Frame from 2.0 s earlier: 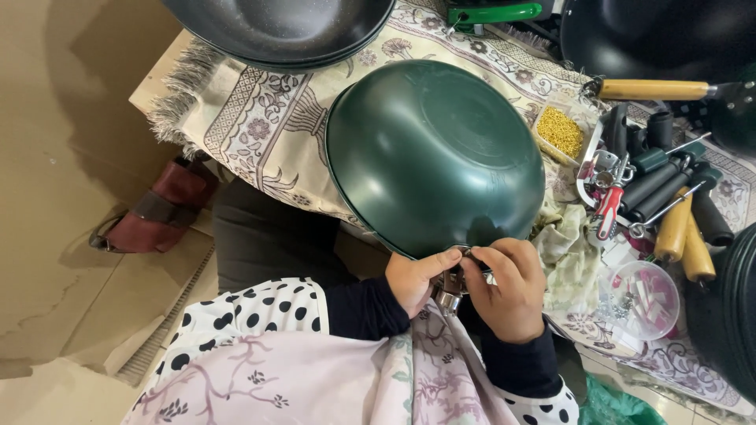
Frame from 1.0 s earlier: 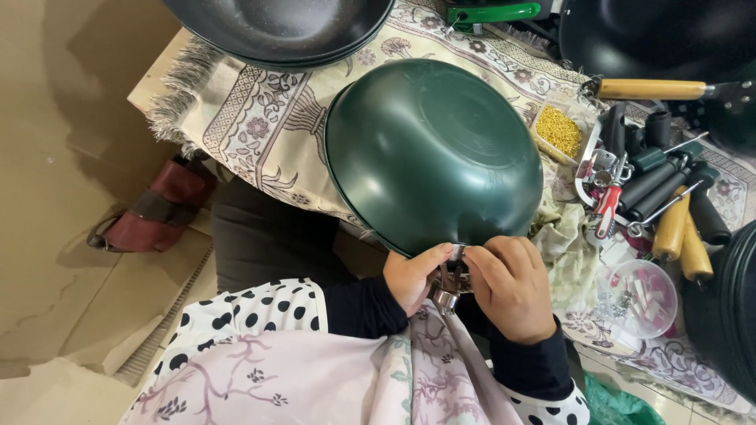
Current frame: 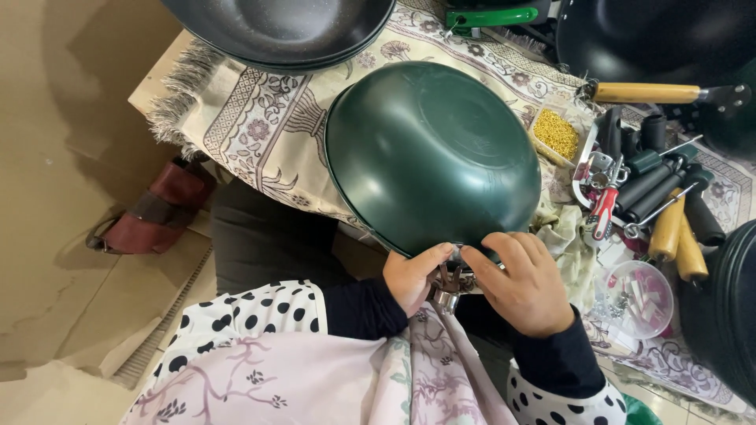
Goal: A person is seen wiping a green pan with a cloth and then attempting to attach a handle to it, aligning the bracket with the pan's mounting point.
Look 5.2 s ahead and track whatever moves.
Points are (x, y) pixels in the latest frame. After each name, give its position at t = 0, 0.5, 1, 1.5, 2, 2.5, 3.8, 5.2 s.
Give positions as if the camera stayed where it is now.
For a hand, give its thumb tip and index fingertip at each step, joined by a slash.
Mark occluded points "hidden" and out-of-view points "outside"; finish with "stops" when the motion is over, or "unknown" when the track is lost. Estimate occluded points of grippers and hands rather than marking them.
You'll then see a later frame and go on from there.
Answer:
dark green pan: (432, 159) (433, 158) (434, 162) (435, 162) (439, 162) (439, 162) (443, 163) (449, 166)
right hand: (475, 254)/(464, 253) (466, 260)/(468, 251) (475, 258)/(473, 253) (481, 255)/(474, 258) (480, 262)/(476, 258) (470, 266)/(483, 263) (480, 257)/(471, 253) (482, 256)/(501, 240)

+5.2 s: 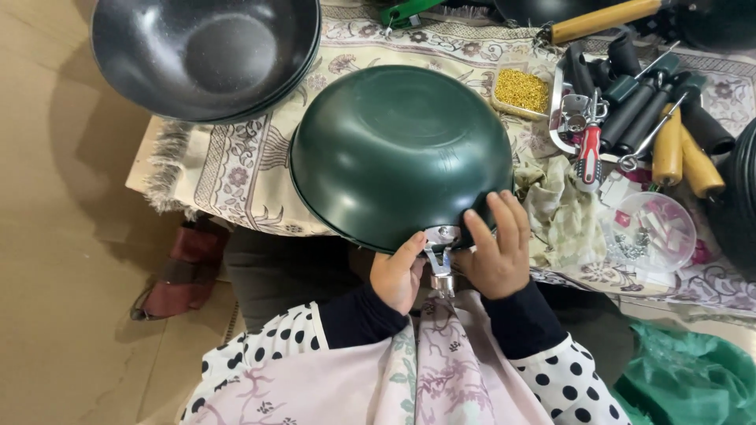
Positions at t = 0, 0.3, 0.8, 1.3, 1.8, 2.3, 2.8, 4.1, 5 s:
dark green pan: (402, 157) (424, 159) (454, 174) (447, 175) (442, 173) (445, 173) stops
metal handle bracket: (441, 256) (460, 248) (485, 274) (478, 274) (475, 276) (470, 275) stops
left hand: (432, 227)/(414, 203) (450, 289)/(455, 269) (460, 264)/(474, 251) (456, 264)/(474, 256) (454, 264)/(468, 256) (456, 278)/(465, 255) (465, 286)/(467, 255) (451, 259)/(464, 256) (447, 261)/(459, 254)
right hand: (453, 233)/(466, 213) (488, 219)/(494, 188) (510, 237)/(517, 199) (498, 234)/(509, 211) (450, 299)/(501, 229) (429, 299)/(497, 221) (455, 246)/(499, 211) (464, 291)/(481, 256) (471, 299)/(464, 277)

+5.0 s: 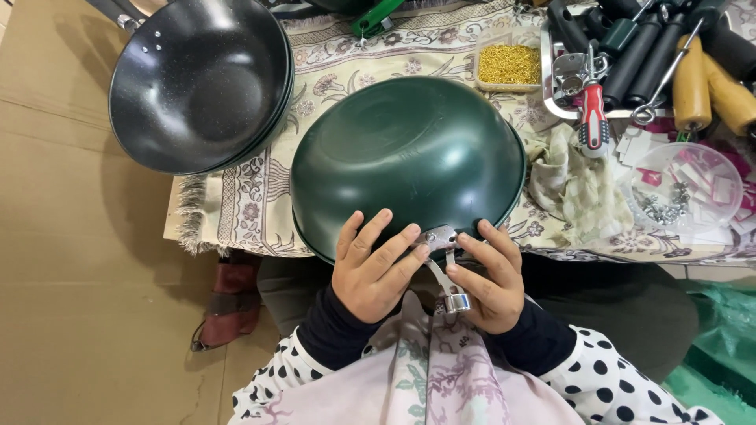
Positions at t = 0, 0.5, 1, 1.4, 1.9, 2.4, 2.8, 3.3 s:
dark green pan: (408, 168) (407, 169) (407, 167) (403, 169) (404, 168) (418, 164) (429, 157) (429, 148)
metal handle bracket: (445, 267) (447, 267) (445, 254) (438, 253) (432, 264) (450, 258) (462, 252) (455, 246)
small silver fastener: hidden hidden (506, 232) (501, 227) (488, 238) (640, 222) (636, 215) hidden
left hand: (419, 257)/(431, 248) (417, 253)/(431, 246) (410, 242)/(425, 233) (411, 239)/(432, 221) (426, 245)/(439, 229) (452, 245)/(457, 230) (462, 233)/(467, 222) (444, 224)/(459, 214)
right hand: (455, 291)/(445, 269) (456, 272)/(453, 255) (477, 235)/(479, 229) (470, 227)/(473, 223) (466, 246)/(463, 239) (618, 202)/(618, 196) (662, 212)/(631, 209) (685, 191)/(647, 177)

